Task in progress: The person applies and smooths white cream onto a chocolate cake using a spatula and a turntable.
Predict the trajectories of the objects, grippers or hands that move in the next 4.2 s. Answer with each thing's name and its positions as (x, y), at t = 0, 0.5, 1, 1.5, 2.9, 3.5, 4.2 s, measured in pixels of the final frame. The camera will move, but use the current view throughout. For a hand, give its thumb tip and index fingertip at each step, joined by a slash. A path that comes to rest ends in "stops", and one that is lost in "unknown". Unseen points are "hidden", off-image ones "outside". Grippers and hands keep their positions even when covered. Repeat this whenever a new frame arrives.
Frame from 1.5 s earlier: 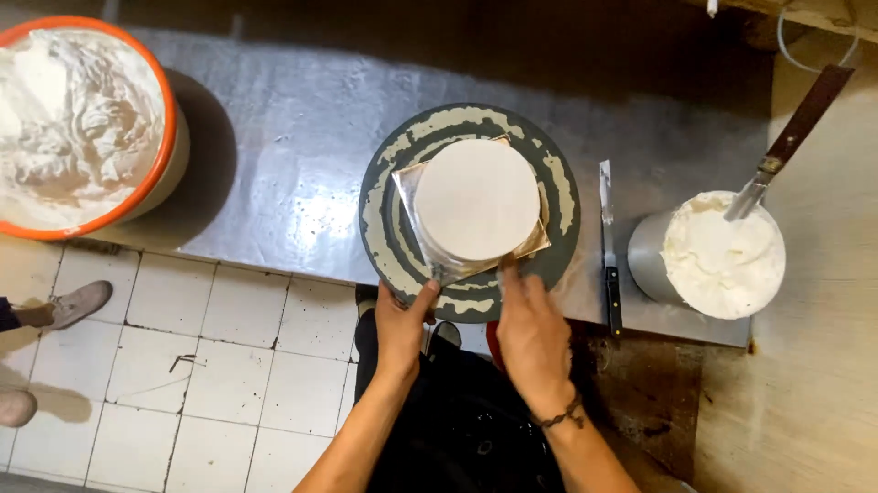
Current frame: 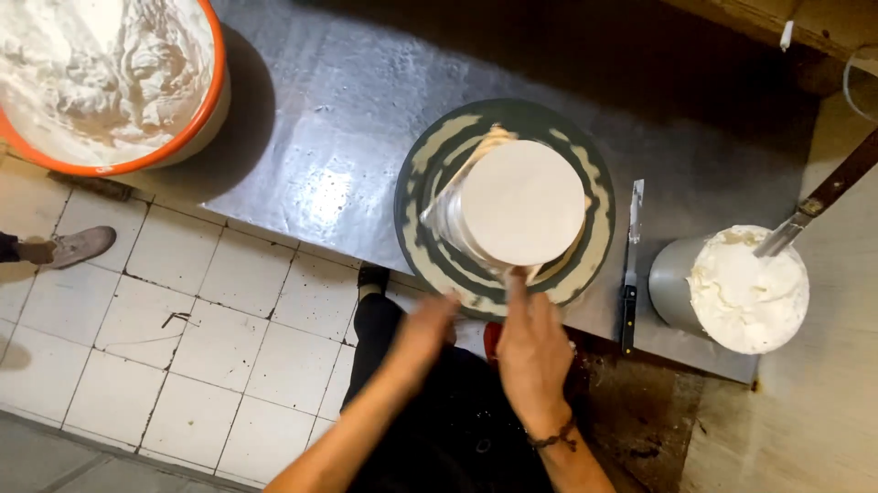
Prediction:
white frosted cake on a square foil board: (519, 203) (515, 206) (519, 204) (519, 202) (528, 201) (481, 312) (457, 337)
small icing scraper: (516, 279) (488, 281) (518, 279) (477, 275) (608, 257) hidden hidden
crumpled grey cloth: hidden hidden hidden hidden (328, 201) (348, 200) (348, 200)
left hand: (455, 296)/(466, 308) (435, 276)/(427, 266) (425, 273)/(445, 283) (441, 287)/(440, 273) (421, 183)/(410, 147) (406, 278)/(412, 276) (369, 315)/(409, 304)
right hand: (505, 315)/(513, 267) (485, 311)/(492, 270) (512, 312)/(515, 272) (475, 309)/(484, 264) (602, 260)/(606, 240) (543, 345)/(550, 328) (532, 355)/(530, 322)

